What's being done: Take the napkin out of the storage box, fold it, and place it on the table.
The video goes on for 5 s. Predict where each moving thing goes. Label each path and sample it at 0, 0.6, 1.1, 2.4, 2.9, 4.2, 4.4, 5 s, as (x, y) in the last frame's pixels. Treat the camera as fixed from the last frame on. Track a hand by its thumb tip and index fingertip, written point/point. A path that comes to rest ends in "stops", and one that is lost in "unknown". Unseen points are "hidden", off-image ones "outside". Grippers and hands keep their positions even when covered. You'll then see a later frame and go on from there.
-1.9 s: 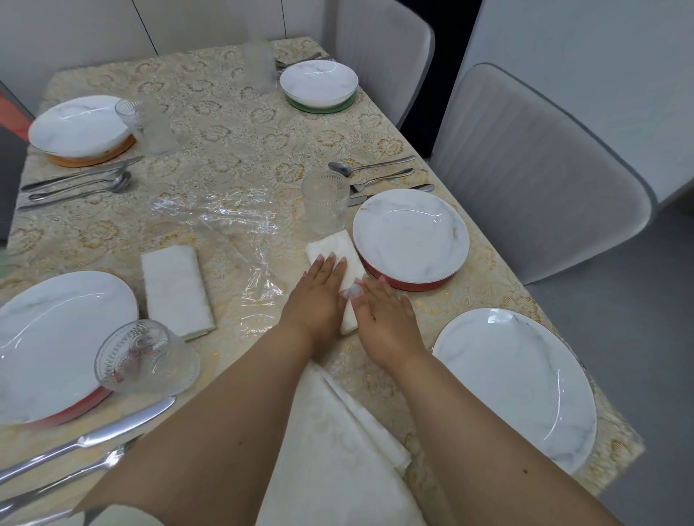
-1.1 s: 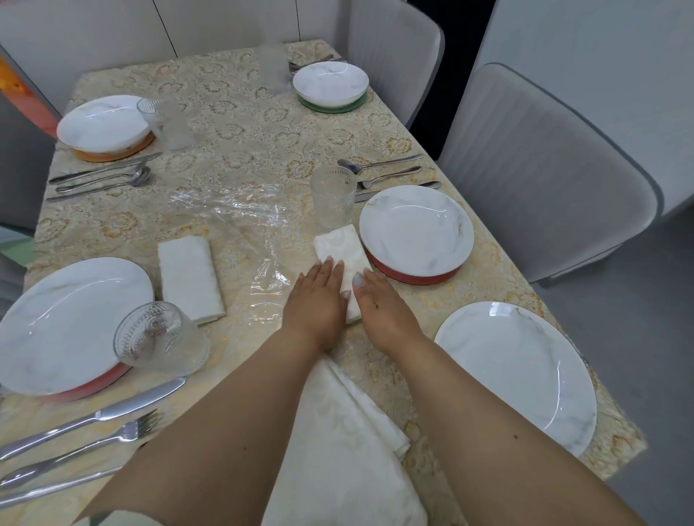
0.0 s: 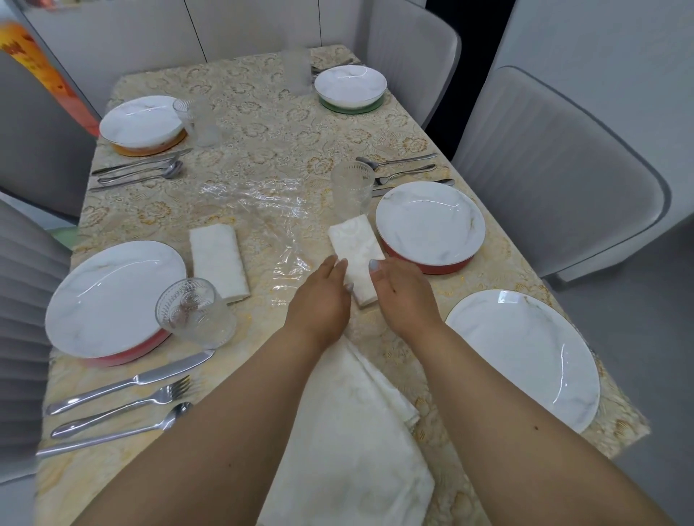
white cloth napkin: (352, 439) (338, 433) (330, 429) (260, 362) (300, 408) (73, 479) (71, 415) (278, 363)
left hand: (347, 280)/(342, 256) (309, 429)/(277, 389) (277, 394)/(260, 412) (146, 297)/(149, 348) (233, 488)/(215, 506) outside unknown
right hand: (372, 262)/(364, 286) (332, 428)/(340, 393) (333, 402)/(333, 409) (290, 198)/(290, 227) (301, 368)/(320, 316) (152, 494)/(142, 517) (173, 473)/(169, 473) (405, 297)/(397, 289)

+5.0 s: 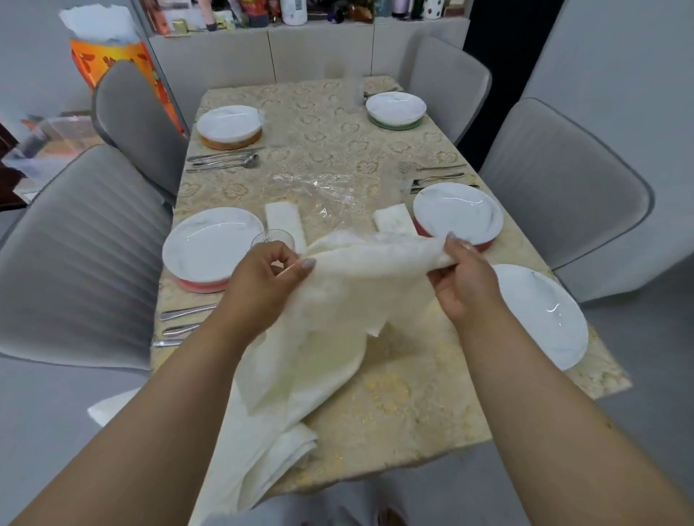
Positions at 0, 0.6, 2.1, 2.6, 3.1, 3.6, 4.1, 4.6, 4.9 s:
white cloth napkin: (331, 304) (336, 317) (301, 316) (303, 329) (299, 332) (309, 334) (316, 336) (297, 269) (316, 289)
left hand: (312, 257)/(296, 274) (284, 309)/(299, 304) (201, 302)/(210, 315) (227, 339)/(229, 343) (193, 324)/(188, 327) (212, 327)/(198, 306) (228, 348)/(223, 324) (151, 228)/(164, 231) (195, 298)/(193, 306)
right hand: (440, 240)/(435, 235) (381, 241)/(411, 227) (429, 224)/(414, 223) (382, 285)/(401, 286) (389, 265)/(383, 272) (426, 263)/(426, 267) (431, 296)/(420, 281) (443, 209)/(441, 213) (452, 248)/(441, 256)

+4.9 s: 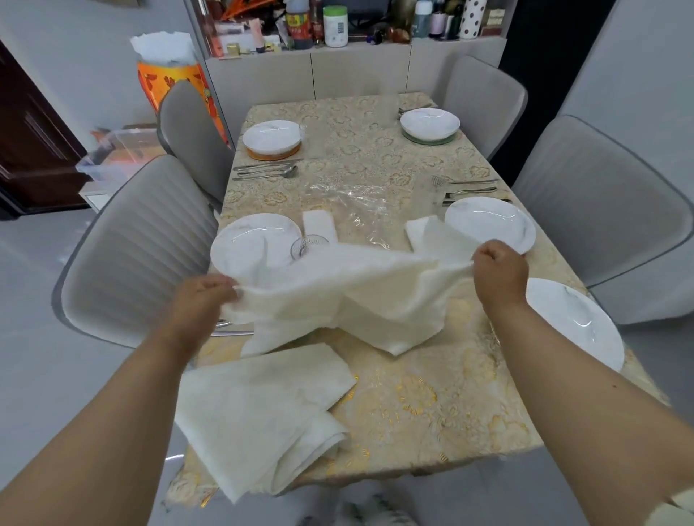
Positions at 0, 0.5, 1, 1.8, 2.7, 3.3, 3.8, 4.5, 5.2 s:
white cloth napkin: (352, 291) (352, 363) (348, 374) (347, 363) (363, 355) (371, 371) (363, 370) (357, 369) (344, 375)
left hand: (246, 292)/(245, 299) (254, 414)/(253, 407) (271, 329)/(241, 319) (242, 315)/(232, 291) (315, 451)/(311, 415) (308, 425)/(297, 415) (287, 357)/(286, 358) (284, 325)/(272, 300) (302, 361)/(296, 352)
right hand: (483, 259)/(472, 266) (466, 389)/(459, 393) (404, 305)/(409, 307) (441, 256)/(449, 254) (434, 422)/(442, 400) (487, 407)/(490, 411) (439, 349)/(439, 343) (408, 299)/(410, 277) (356, 374)/(367, 366)

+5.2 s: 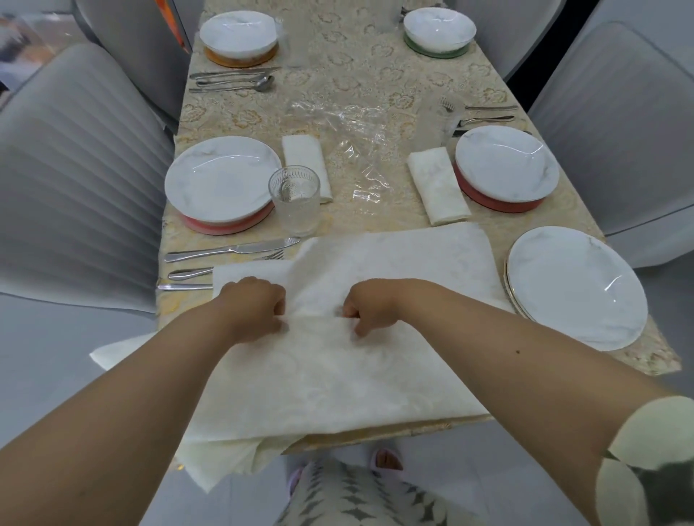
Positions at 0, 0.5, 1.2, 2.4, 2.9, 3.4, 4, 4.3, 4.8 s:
white cloth napkin: (336, 336) (335, 341) (344, 339) (356, 369) (354, 372) (360, 365) (378, 366) (384, 369) (385, 368)
left hand: (286, 320)/(279, 310) (292, 282)/(270, 279) (288, 282)/(305, 249) (267, 419)/(264, 410) (271, 336)/(256, 323) (320, 376)/(311, 348) (356, 406)/(369, 353) (374, 424)/(380, 370) (350, 431)/(361, 408)
right hand: (350, 334)/(363, 326) (370, 248)/(372, 230) (385, 235)/(395, 223) (450, 384)/(436, 391) (448, 381)/(454, 390) (406, 381)/(409, 365) (462, 380)/(458, 383) (458, 401)/(468, 406) (408, 324)/(418, 313)

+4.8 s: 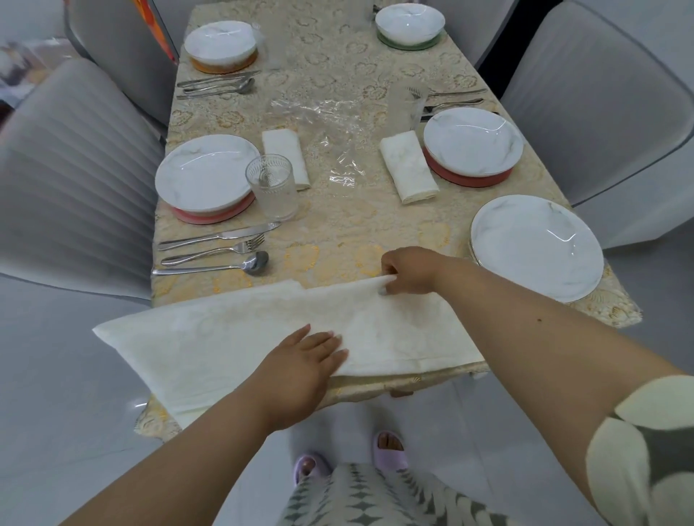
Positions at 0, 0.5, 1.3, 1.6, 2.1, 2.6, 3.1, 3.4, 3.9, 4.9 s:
white cloth napkin: (358, 331) (397, 306) (335, 252) (336, 263) (337, 284) (332, 285) (326, 286) (333, 264) (372, 160) (381, 293)
left hand: (324, 384)/(339, 368) (320, 349)/(336, 345) (375, 293)/(374, 301) (369, 310)/(367, 322) (361, 324)/(359, 319) (292, 290)/(304, 306) (278, 285)/(266, 305) (295, 249)/(297, 257) (349, 192)/(338, 174) (349, 304)/(330, 328)
right hand: (379, 291)/(388, 281) (461, 287)/(470, 281) (388, 255)/(383, 255) (371, 236)/(382, 243) (363, 245)/(365, 246) (327, 230)/(332, 237) (310, 235)/(324, 228) (328, 209)/(349, 214) (413, 148)/(409, 145) (423, 272)/(447, 291)

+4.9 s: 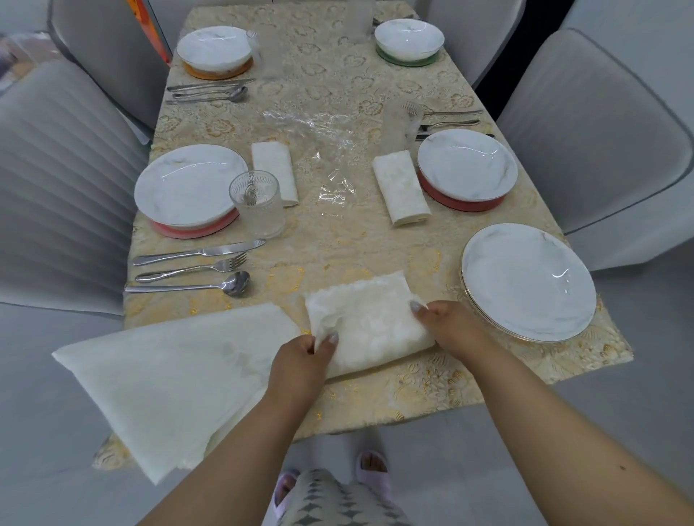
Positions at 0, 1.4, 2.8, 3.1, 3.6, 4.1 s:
white cloth napkin: (365, 323) (361, 324) (361, 303) (353, 301) (349, 306) (350, 311)
left hand: (331, 334)/(310, 361) (375, 394)/(366, 353) (376, 338)/(358, 300) (372, 330)/(345, 305) (346, 322)/(315, 285) (339, 305)/(322, 292)
right hand: (411, 302)/(434, 324) (392, 378)/(382, 345) (376, 290)/(377, 274) (360, 304)/(355, 273) (371, 299)/(368, 265) (358, 307)/(364, 277)

